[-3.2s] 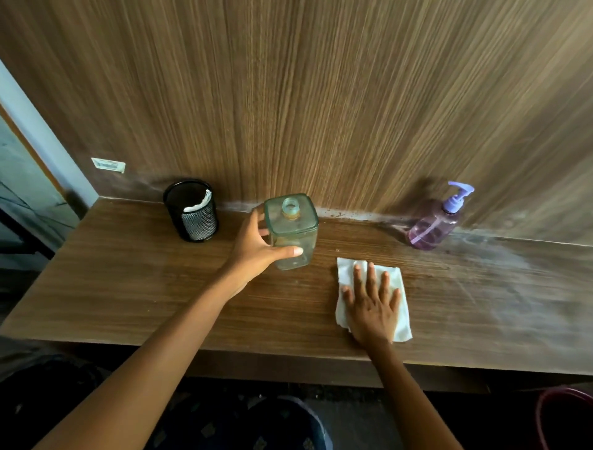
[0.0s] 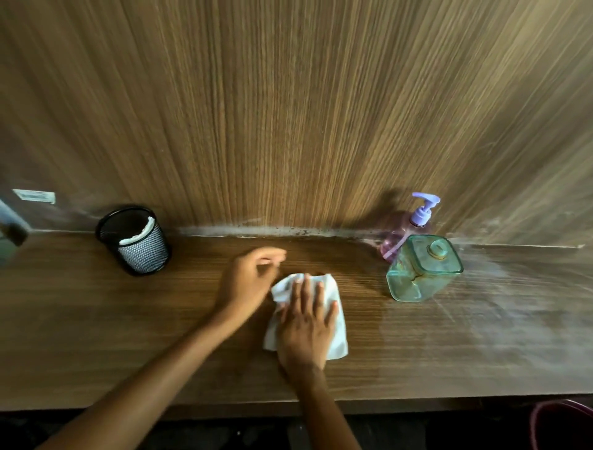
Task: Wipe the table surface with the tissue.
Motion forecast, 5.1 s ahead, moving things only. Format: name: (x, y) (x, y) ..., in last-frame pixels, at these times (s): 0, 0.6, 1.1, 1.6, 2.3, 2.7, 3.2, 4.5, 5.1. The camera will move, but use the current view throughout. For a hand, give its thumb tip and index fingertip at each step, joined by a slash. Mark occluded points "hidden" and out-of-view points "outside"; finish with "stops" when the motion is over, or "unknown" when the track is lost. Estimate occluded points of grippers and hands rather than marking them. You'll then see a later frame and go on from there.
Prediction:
white tissue: (307, 316) (227, 317) (244, 291) (265, 365) (186, 345) (57, 335) (64, 317) (318, 280) (344, 367)
black mesh pen holder: (134, 240) (134, 240) (138, 240) (130, 235) (53, 236) outside outside (97, 239) (100, 235)
left hand: (282, 263)/(291, 254) (163, 266)/(102, 241) (150, 259)/(107, 229) (151, 255)/(110, 225) (78, 260)/(38, 223) (16, 270)/outside (1, 266)/outside (117, 260)/(87, 229) (118, 260)/(99, 235)
right hand: (289, 304)/(301, 285) (191, 337)/(202, 308) (206, 289)/(225, 259) (240, 364)/(244, 325) (155, 354)/(163, 327) (13, 363)/(12, 323) (7, 337)/(28, 298) (292, 276)/(305, 248) (309, 354)/(338, 329)

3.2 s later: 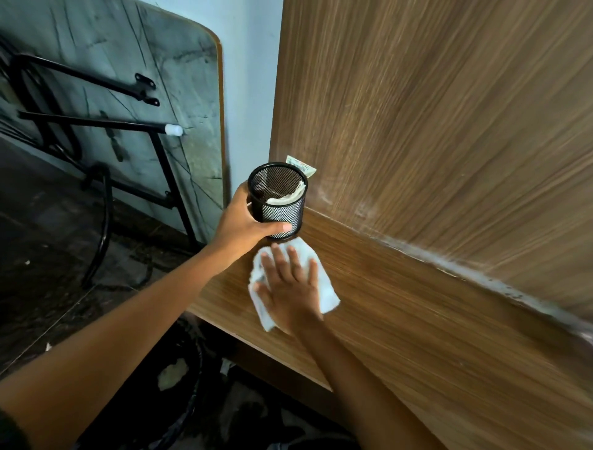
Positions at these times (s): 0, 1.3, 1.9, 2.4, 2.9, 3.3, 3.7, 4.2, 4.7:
white tissue: (292, 282) (529, 359) outside (553, 359) (440, 314) (406, 347) outside (315, 305) (241, 308)
black mesh pen holder: (278, 200) (335, 224) (335, 221) (336, 219) (339, 220) stops
left hand: (295, 228)/(268, 188) (342, 249)/(322, 209) (339, 248)/(323, 217) (334, 246)/(324, 227) (333, 251)/(313, 206) (325, 262)/(329, 241) (223, 258)/(226, 239) (211, 266)/(216, 241) (150, 268)/(159, 251)
right hand: (257, 281)/(266, 251) (496, 339)/(517, 315) (513, 440)/(539, 425) (519, 333)/(544, 313) (404, 295)/(422, 273) (380, 363)/(385, 331) (503, 426)/(528, 395) (281, 324)/(287, 297) (234, 334)/(234, 297)

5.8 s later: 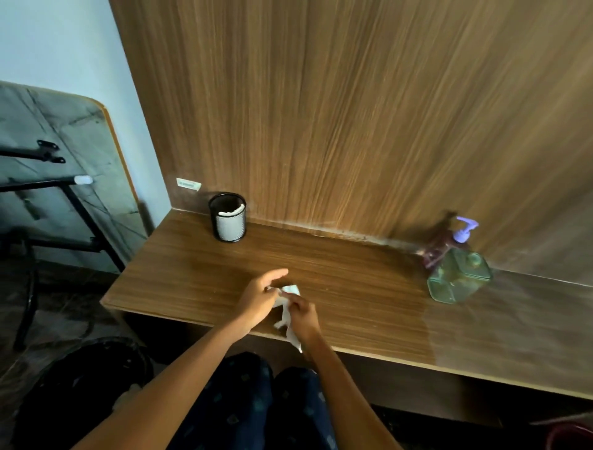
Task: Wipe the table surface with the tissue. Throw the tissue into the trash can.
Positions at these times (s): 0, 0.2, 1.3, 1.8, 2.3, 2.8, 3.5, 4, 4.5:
white tissue: (288, 311) (265, 293) (102, 354) (90, 426) stops
clear green square bottle: (459, 276) (459, 276) (459, 276) (459, 276) (459, 276) (455, 272) (412, 268) (299, 262) (56, 314)
left hand: (273, 290)/(287, 271) (233, 259)/(237, 258) (18, 382)/(45, 354) (46, 373)/(54, 365) (213, 287)/(217, 285) (388, 284)/(393, 287) (368, 276)/(376, 269) (294, 285)/(302, 217) (29, 335)/(47, 276)
right hand: (293, 309)/(279, 296) (271, 282)/(261, 276) (42, 364)/(44, 348) (67, 368)/(61, 365) (244, 293)/(232, 290) (450, 272)/(475, 268) (410, 269)/(437, 253) (301, 279)/(308, 243) (115, 325)/(117, 272)

